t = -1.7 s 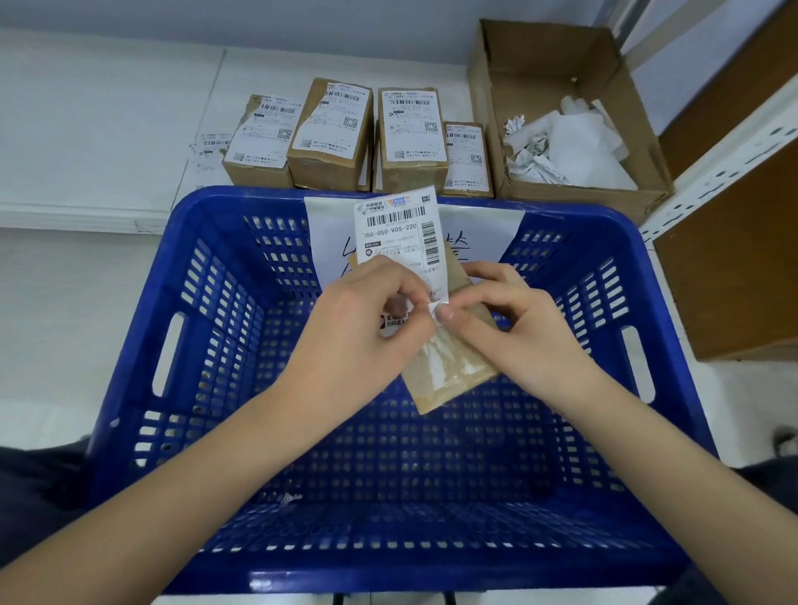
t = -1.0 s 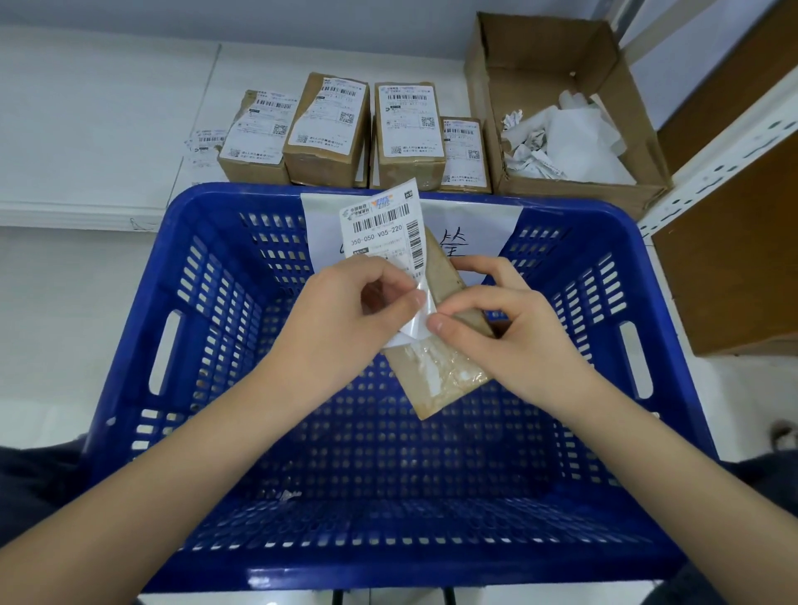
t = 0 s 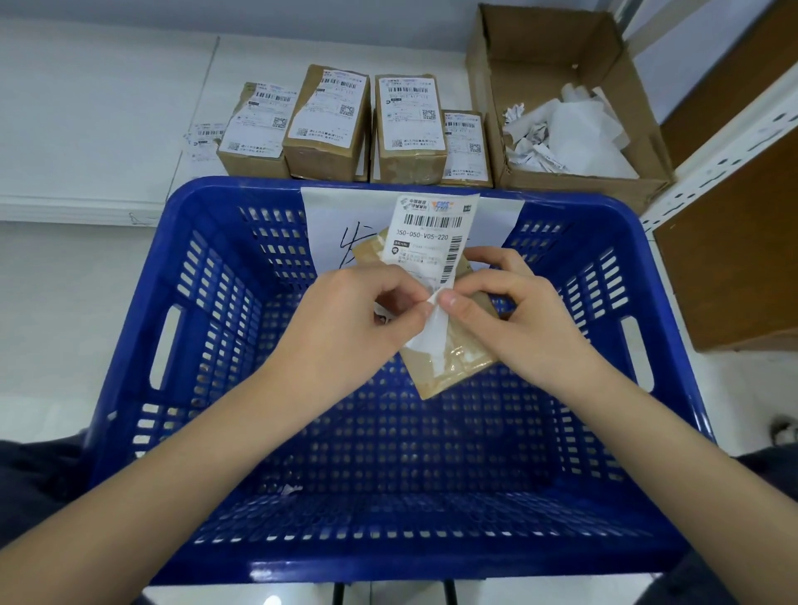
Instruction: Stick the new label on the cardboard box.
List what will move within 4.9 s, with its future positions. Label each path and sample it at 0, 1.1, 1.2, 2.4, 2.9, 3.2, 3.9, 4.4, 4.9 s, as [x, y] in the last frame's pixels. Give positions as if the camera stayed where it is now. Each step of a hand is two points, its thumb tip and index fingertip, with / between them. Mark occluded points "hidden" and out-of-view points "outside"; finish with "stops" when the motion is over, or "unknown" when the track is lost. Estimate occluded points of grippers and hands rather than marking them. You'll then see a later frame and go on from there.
taped cardboard box: [434, 322] [439, 343] [440, 344] [507, 279] [537, 258] [549, 257] [468, 304] [451, 304] [411, 273]
white shipping label: [421, 262] [409, 284] [408, 285] [393, 236] [376, 223] [376, 222] [407, 226] [410, 220] [378, 191]
translucent label backing paper: [430, 329] [418, 341] [416, 339] [475, 242] [495, 218] [508, 210] [446, 307] [439, 304] [458, 252]
left hand: [428, 306]/[431, 309] [433, 298]/[407, 307] [427, 294]/[395, 295] [362, 230]/[366, 235] [337, 211]/[338, 212] [336, 212]/[336, 213] [363, 230]/[372, 239] [369, 231]/[378, 221] [326, 189]/[339, 183]
right hand: [436, 301]/[437, 302] [425, 319]/[424, 323] [425, 319]/[424, 322] [499, 256]/[495, 256] [529, 236]/[527, 233] [549, 226]/[547, 225] [469, 278]/[459, 283] [474, 281]/[454, 283] [493, 263]/[493, 262]

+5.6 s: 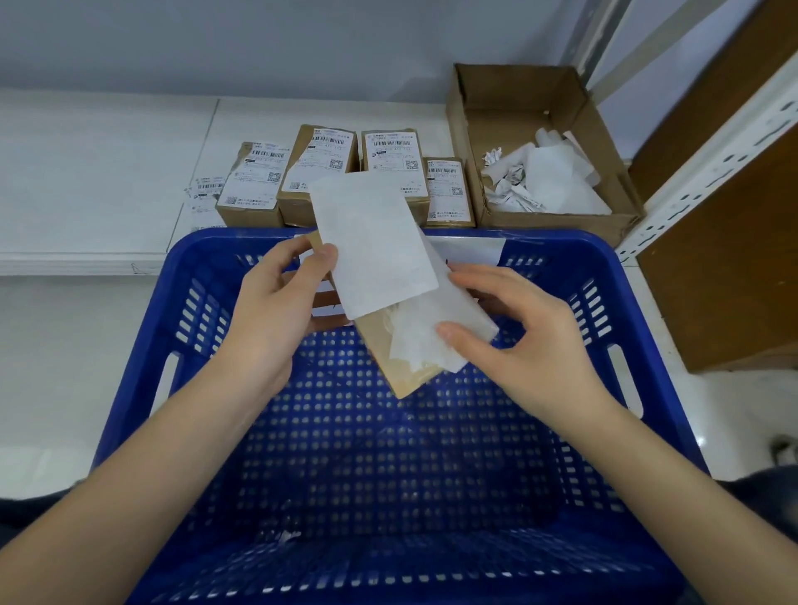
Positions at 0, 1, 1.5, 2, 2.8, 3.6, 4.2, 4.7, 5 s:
taped cardboard box: [397, 318] [464, 289] [472, 271] [465, 280] [441, 306] [378, 349] [401, 299] [406, 299] [411, 320]
white shipping label: [373, 244] [461, 224] [470, 214] [460, 224] [438, 242] [376, 276] [352, 250] [344, 275] [373, 253]
translucent label backing paper: [440, 314] [572, 179] [540, 176] [549, 181] stops
left hand: [323, 244]/[325, 231] [425, 212]/[438, 203] [439, 202]/[449, 200] [430, 214]/[442, 212] [404, 231]/[413, 226] [335, 267]/[348, 251] [320, 247]/[345, 256] [322, 253]/[321, 284] [340, 280]/[318, 314]
right hand: [442, 323]/[446, 270] [582, 175]/[581, 156] [508, 180]/[515, 162] [525, 197]/[511, 192] [513, 226]/[502, 199] [408, 366]/[416, 281] [441, 308]/[434, 257] [442, 307]/[423, 287] [424, 324]/[412, 322]

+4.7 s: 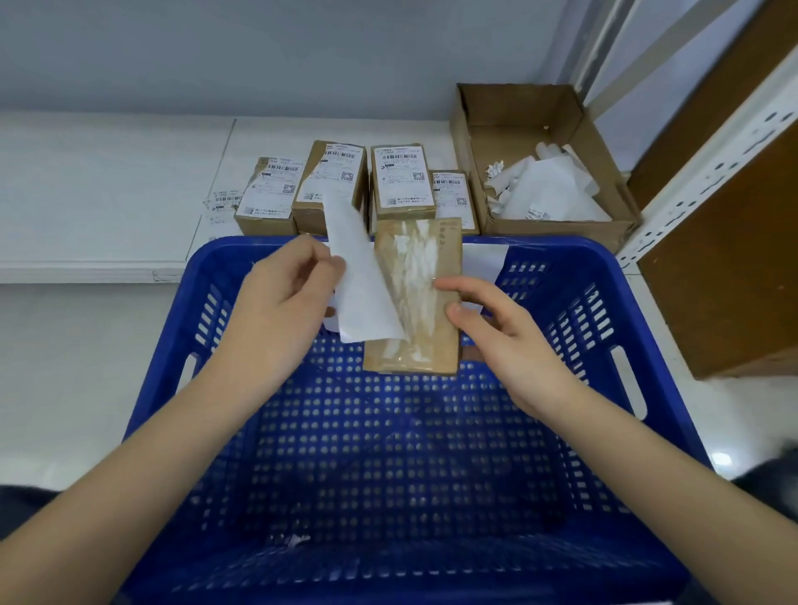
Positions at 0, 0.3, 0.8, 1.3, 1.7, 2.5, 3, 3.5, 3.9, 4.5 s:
taped cardboard box: [415, 296] [420, 317] [401, 316] [407, 312] [407, 319] [420, 307] [406, 303] [397, 314] stops
white shipping label: [359, 272] [386, 250] [382, 335] [394, 329] [402, 348] [404, 342] [382, 304] [394, 315] stops
left hand: [339, 251]/[337, 281] [356, 275]/[335, 306] [394, 334]/[396, 365] [387, 322]/[391, 349] [374, 262]/[350, 276] [403, 328]/[403, 337] [358, 306]/[363, 313] [369, 314]/[371, 322] stops
right hand: [449, 304]/[431, 284] [433, 321]/[421, 318] [409, 316]/[397, 330] [422, 317]/[412, 307] [433, 308]/[412, 306] [448, 302]/[431, 315] [434, 318]/[424, 281] [430, 333]/[425, 301] [429, 321]/[426, 305] [424, 335]/[425, 303]

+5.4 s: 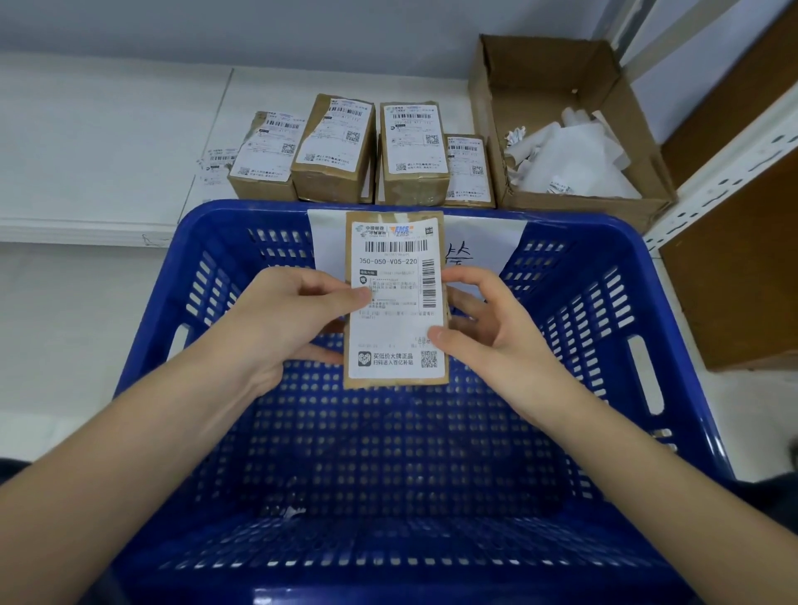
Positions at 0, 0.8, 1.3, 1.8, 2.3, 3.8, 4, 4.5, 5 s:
taped cardboard box: [397, 299] [412, 327] [411, 339] [414, 305] [414, 316] [409, 319] [414, 313] [430, 310] [445, 280]
white shipping label: [397, 299] [410, 329] [411, 339] [413, 307] [412, 317] [409, 323] [414, 316] [430, 313] [445, 274]
left hand: [371, 290]/[370, 302] [385, 314]/[385, 321] [389, 322]/[392, 324] [386, 291]/[386, 299] [385, 301]/[387, 308] [432, 302]/[422, 231] [409, 277]/[383, 205] [462, 361]/[430, 249] [455, 338]/[474, 309]
right hand: [428, 332]/[431, 280] [447, 335]/[460, 251] [482, 259]/[483, 285] [437, 359]/[474, 221] [431, 403]/[478, 234] [438, 306]/[444, 268] [443, 302]/[454, 269] [464, 288]/[465, 270] [486, 259]/[474, 258]

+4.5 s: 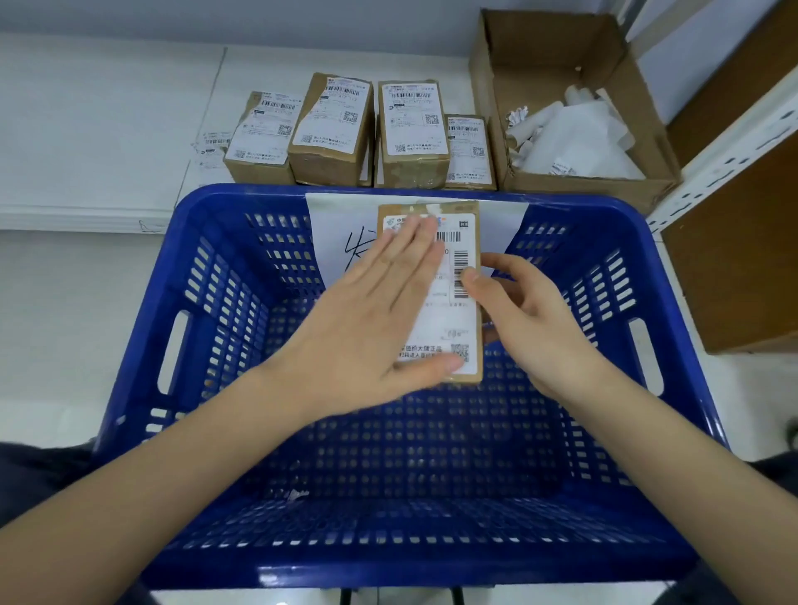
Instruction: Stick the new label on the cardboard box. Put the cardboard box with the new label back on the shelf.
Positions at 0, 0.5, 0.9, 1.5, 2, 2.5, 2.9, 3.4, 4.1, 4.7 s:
taped cardboard box: [430, 293] [446, 262] [447, 246] [470, 278] [416, 269] [342, 217] [329, 94] [317, 98] [302, 138] [284, 302]
white shipping label: [430, 296] [446, 256] [446, 250] [468, 283] [416, 271] [340, 214] [332, 91] [319, 95] [305, 133] [286, 298]
labeled cardboard box: [413, 132] [413, 132] [413, 132] [413, 132] [413, 132] [413, 132] [413, 132] [406, 127] [423, 134] [371, 303]
left hand: [463, 343]/[431, 231] [456, 320]/[475, 291] [446, 284]/[413, 211] [450, 326]/[436, 217] [429, 305]/[404, 229] [385, 248]/[305, 162] [366, 131]/[291, 17] [352, 119]/[290, 61] [337, 169]/[274, 99] [319, 317]/[246, 266]
right hand: [465, 270]/[466, 252] [487, 241]/[475, 240] [487, 242]/[492, 218] [543, 193]/[509, 230] [441, 263]/[465, 220] [391, 207]/[403, 187] [392, 122]/[415, 91] [374, 132]/[422, 107] [387, 152]/[431, 104] [343, 330]/[394, 282]

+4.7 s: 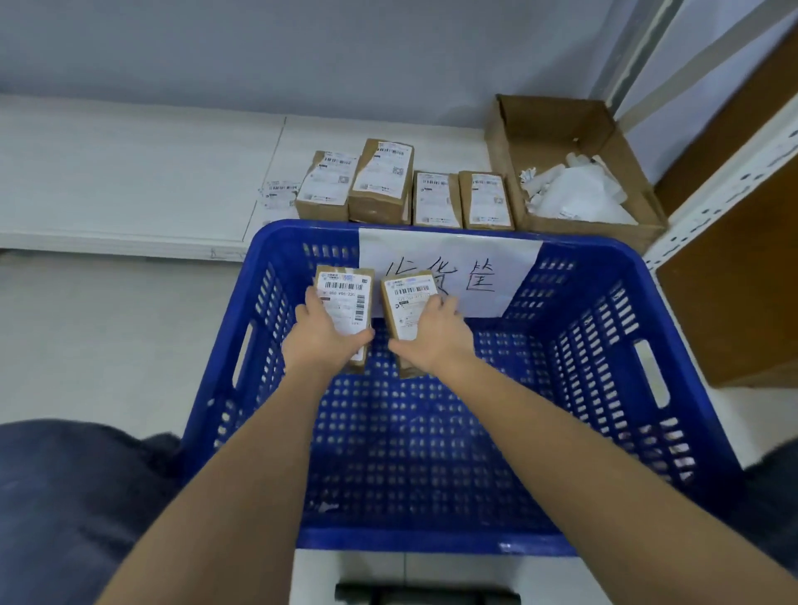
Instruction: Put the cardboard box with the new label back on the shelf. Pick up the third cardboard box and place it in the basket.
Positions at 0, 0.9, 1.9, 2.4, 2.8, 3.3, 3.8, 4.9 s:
taped cardboard box: [342, 316] [330, 358] [325, 345] stops
white shipping label: [343, 312] [331, 355] [325, 344] stops
labeled cardboard box: [413, 319] [374, 352] [362, 343] stops
labeled cardboard box: [327, 186] [327, 186] [327, 186] [327, 186] [327, 186] [327, 186] [327, 186] [320, 170]
left hand: [370, 329]/[310, 285] [352, 367]/[309, 347] [338, 347]/[298, 329] [332, 346]/[304, 325] [341, 329]/[321, 316] [344, 259]/[320, 225] [336, 192]/[313, 161] [349, 198]/[307, 176]
right hand: [389, 340]/[431, 303] [358, 372]/[390, 347] [348, 355]/[374, 335] [360, 357]/[378, 342] [375, 336]/[390, 322] [385, 265]/[396, 237] [375, 192]/[388, 172] [360, 190]/[401, 163]

